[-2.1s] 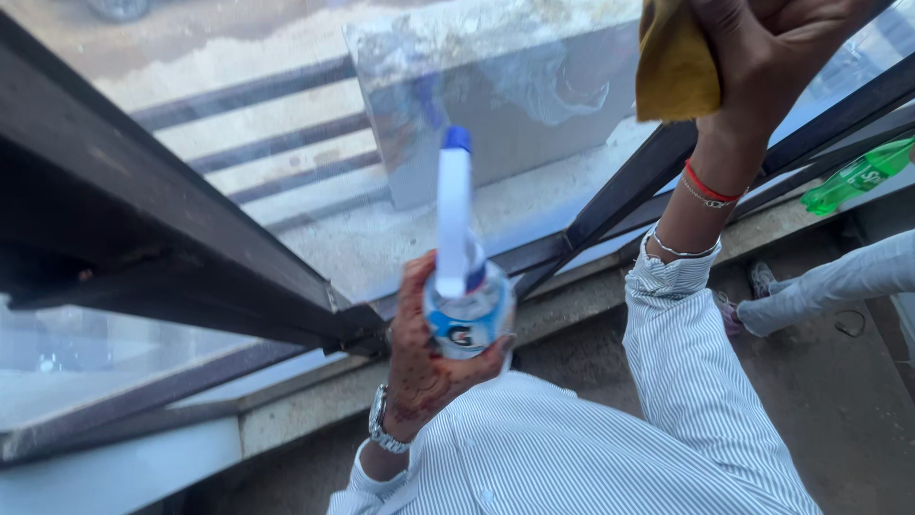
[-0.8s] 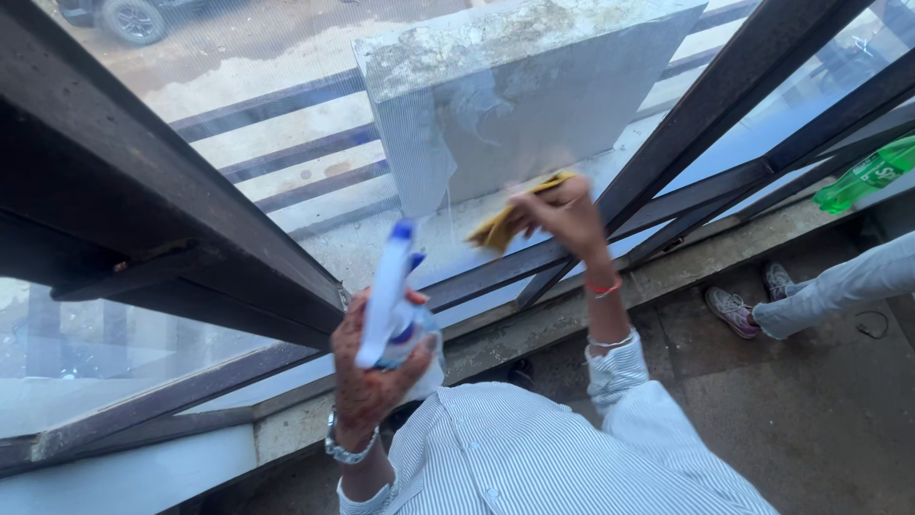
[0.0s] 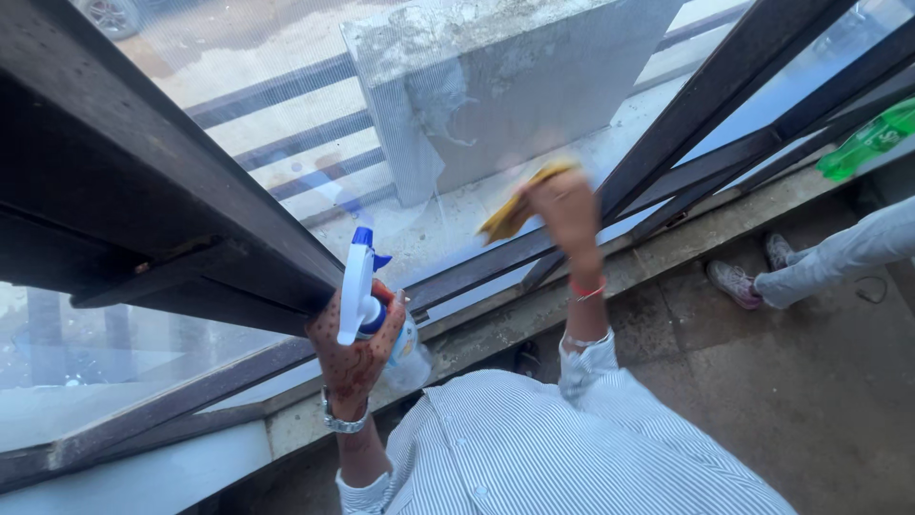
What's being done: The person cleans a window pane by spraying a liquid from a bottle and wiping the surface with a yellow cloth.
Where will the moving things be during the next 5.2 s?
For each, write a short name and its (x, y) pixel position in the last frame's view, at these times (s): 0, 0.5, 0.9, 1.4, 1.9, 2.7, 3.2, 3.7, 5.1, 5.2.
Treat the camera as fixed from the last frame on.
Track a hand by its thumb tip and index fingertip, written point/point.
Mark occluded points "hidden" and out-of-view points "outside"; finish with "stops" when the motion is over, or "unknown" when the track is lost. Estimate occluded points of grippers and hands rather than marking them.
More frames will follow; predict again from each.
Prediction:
clear spray bottle with white and blue trigger: (386, 323) (384, 322) (382, 313) (364, 325) (377, 326) (377, 317) (376, 305) (383, 296) (399, 319) (401, 319)
yellow cloth: (520, 205) (428, 223) (599, 127) (444, 242) (501, 141) (526, 216) (600, 146) (466, 219) (628, 35) (591, 42)
left hand: (399, 300)/(385, 295) (400, 296)/(386, 281) (414, 308)/(389, 279) (382, 313)/(352, 268) (391, 308)/(365, 272) (391, 309)/(357, 262) (387, 300)/(376, 275) (383, 292)/(359, 254) (402, 302)/(391, 282) (403, 302)/(393, 281)
right hand: (525, 184)/(531, 194) (450, 188)/(444, 196) (721, 129)/(630, 109) (548, 180)/(479, 201) (587, 154)/(520, 120) (506, 224)/(519, 211) (594, 148)/(629, 133) (426, 269)/(454, 229) (532, 133)/(599, 52) (507, 134)/(575, 52)

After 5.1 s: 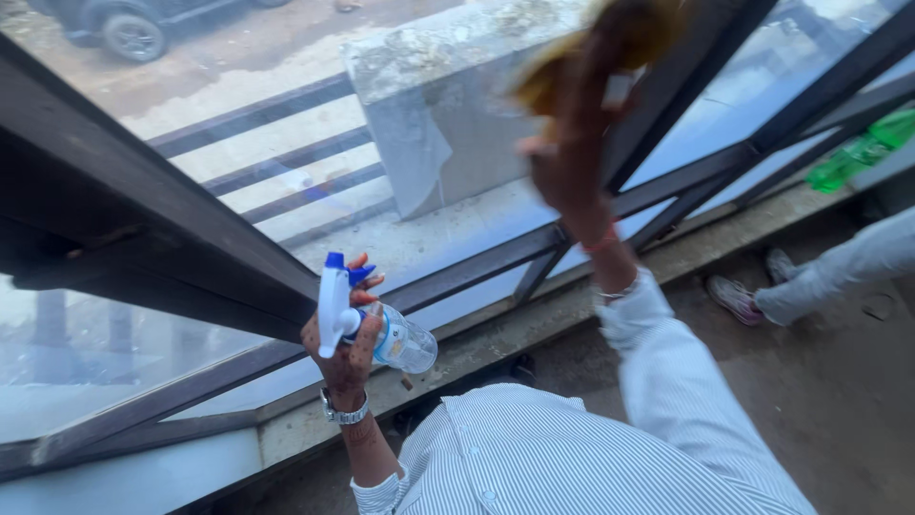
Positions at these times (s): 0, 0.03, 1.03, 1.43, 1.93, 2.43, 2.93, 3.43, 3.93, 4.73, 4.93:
clear spray bottle with white and blue trigger: (375, 326) (376, 325) (373, 332) (344, 360) (332, 347) (329, 334) (359, 331) (363, 304) (395, 274) stops
yellow cloth: (593, 54) (559, 61) (480, 211) (502, 222) (436, 258) (453, 140) (604, 109) (405, 235) (404, 222) (404, 228) (406, 230)
left hand: (378, 309)/(367, 290) (379, 309)/(369, 288) (378, 301)/(368, 291) (362, 341)/(347, 319) (348, 333)/(334, 313) (342, 323)/(312, 287) (369, 315)/(359, 296) (380, 275)/(352, 264) (403, 258)/(371, 253) (391, 262)/(346, 264) (394, 262)/(345, 265)
right hand: (506, 147)/(567, 70) (483, 148)/(545, 71) (461, 220)/(481, 197) (511, 208)/(512, 221) (422, 270)/(431, 259) (399, 218)/(442, 162) (538, 160)/(585, 116) (407, 253)/(417, 236) (429, 290)/(418, 243) (650, 489)/(629, 507) (634, 497)/(616, 499)

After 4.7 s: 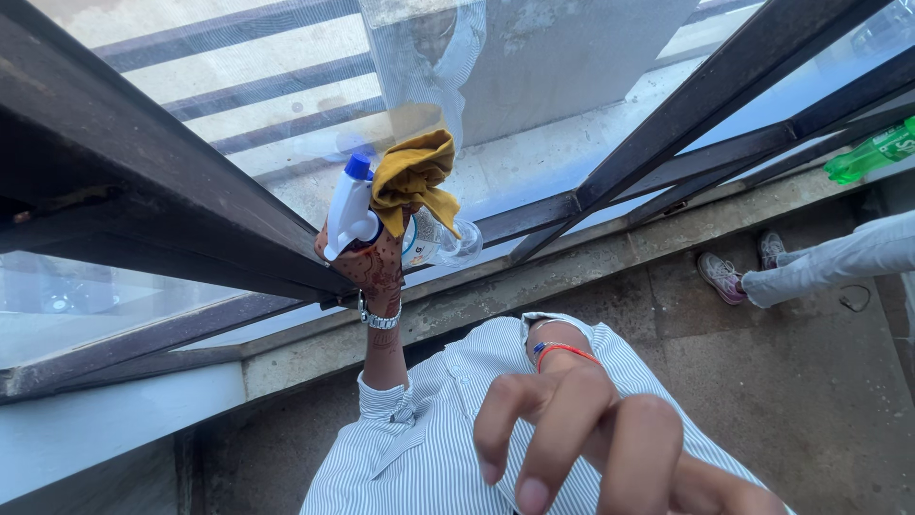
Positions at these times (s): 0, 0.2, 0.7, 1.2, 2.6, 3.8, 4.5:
clear spray bottle with white and blue trigger: (397, 229) (398, 229) (396, 233) (378, 226) (393, 256) (405, 255) (431, 278)
yellow cloth: (413, 179) (415, 181) (415, 185) (405, 170) (438, 211) (413, 205) (370, 238)
left hand: (397, 215)/(347, 213) (399, 215)/(346, 214) (396, 216)/(338, 218) (393, 211)/(333, 204) (399, 247)/(332, 221) (415, 268)/(397, 229) (451, 288)/(439, 244)
right hand: outside outside (632, 478)/(598, 457) (383, 209)/(394, 174) (460, 262)/(436, 216) (449, 242)/(400, 234) (420, 247)/(411, 251)

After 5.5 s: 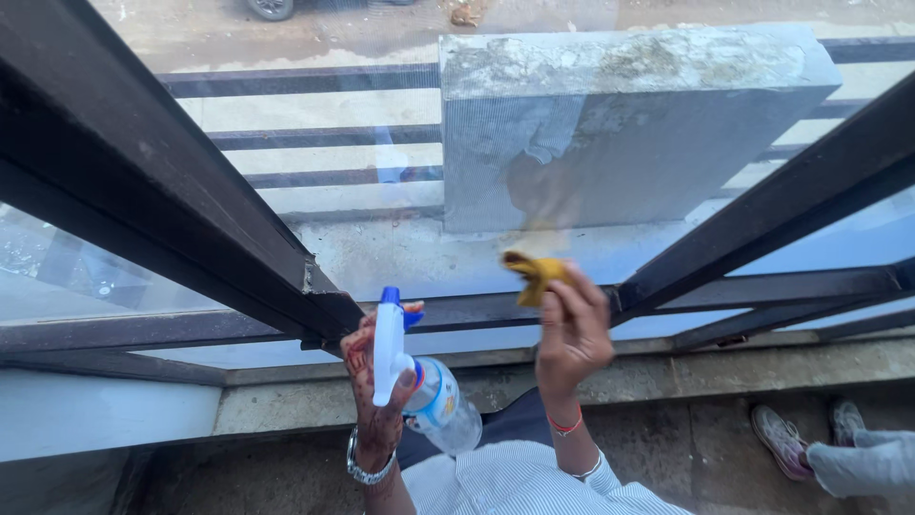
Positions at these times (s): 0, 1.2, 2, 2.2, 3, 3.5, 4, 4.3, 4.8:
clear spray bottle with white and blue trigger: (419, 383) (399, 324) (383, 346) (381, 353) (360, 352) (336, 344) (348, 333) (342, 336) (339, 336)
yellow cloth: (538, 276) (510, 242) (478, 307) (479, 307) (478, 306) (490, 315) (588, 182) (430, 297) (609, 201)
left hand: (417, 369)/(387, 331) (411, 294)/(383, 237) (398, 323)/(392, 282) (392, 340)/(398, 296) (367, 328)/(372, 309) (341, 305)/(347, 277) (348, 305)/(350, 267) (342, 311)/(344, 267) (337, 313)/(342, 270)
right hand: (551, 293)/(555, 277) (516, 254)/(521, 237) (475, 310)/(488, 298) (475, 315)/(487, 301) (475, 314)/(486, 301) (491, 328)/(502, 315) (573, 199)/(606, 186) (434, 303)/(441, 287) (609, 202)/(629, 224)

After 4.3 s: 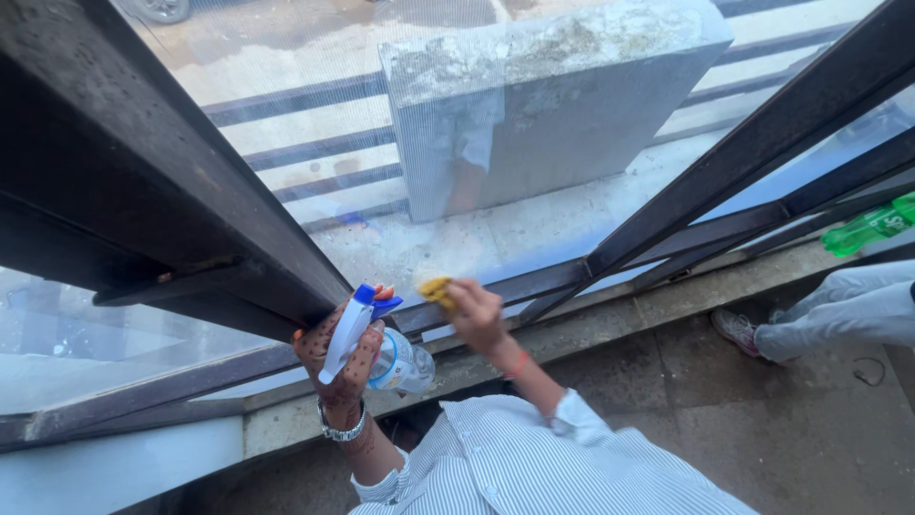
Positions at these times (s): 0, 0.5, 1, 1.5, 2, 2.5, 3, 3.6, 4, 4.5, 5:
yellow cloth: (439, 293) (600, 181) (472, 296) (619, 228) (485, 279) (521, 291) (629, 230) (458, 302) (551, 237) (476, 298) (601, 231)
right hand: (443, 298)/(448, 283) (601, 182)/(621, 199) (464, 294)/(475, 286) (621, 220)/(628, 233) (484, 275)/(491, 265) (527, 287)/(520, 282) (611, 246)/(626, 241) (457, 314)/(452, 301) (528, 243)/(542, 241) (465, 298)/(469, 293) (578, 235)/(602, 230)

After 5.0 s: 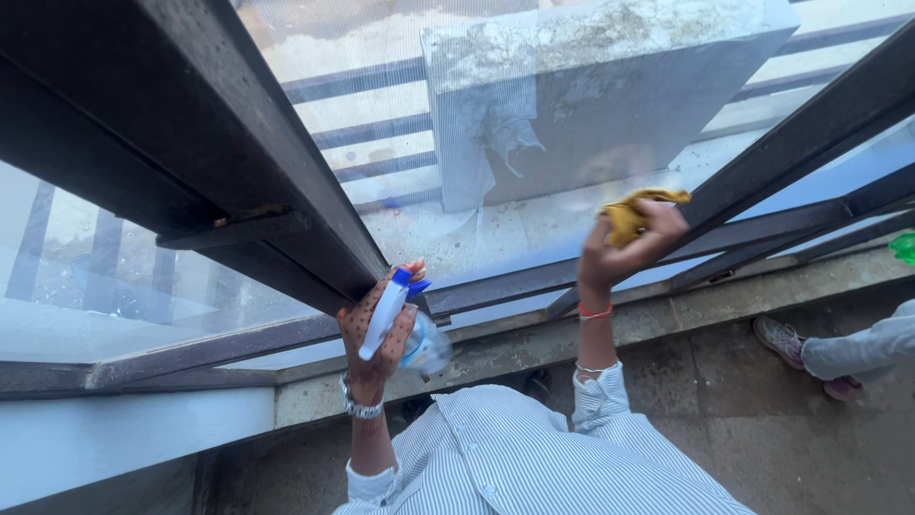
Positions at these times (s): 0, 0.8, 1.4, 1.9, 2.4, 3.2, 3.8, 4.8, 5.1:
clear spray bottle with white and blue trigger: (406, 329) (430, 333) (419, 344) (437, 345) (422, 399) (415, 364) (427, 325) stops
yellow cloth: (635, 213) (474, 273) (652, 200) (556, 255) (557, 259) (534, 266) (526, 269) stops
left hand: (410, 307)/(405, 265) (423, 289)/(417, 267) (375, 344)/(368, 330) (368, 377)/(355, 353) (335, 457)/(359, 446) (407, 365)/(394, 342) (421, 304)/(424, 282) (428, 299)/(426, 276) (427, 294)/(424, 272)
right hand: (611, 217)/(636, 212) (476, 284)/(471, 260) (646, 194)/(673, 188) (551, 251)/(567, 244) (551, 256)/(568, 250) (532, 264)/(544, 255) (521, 267)/(533, 258) stops

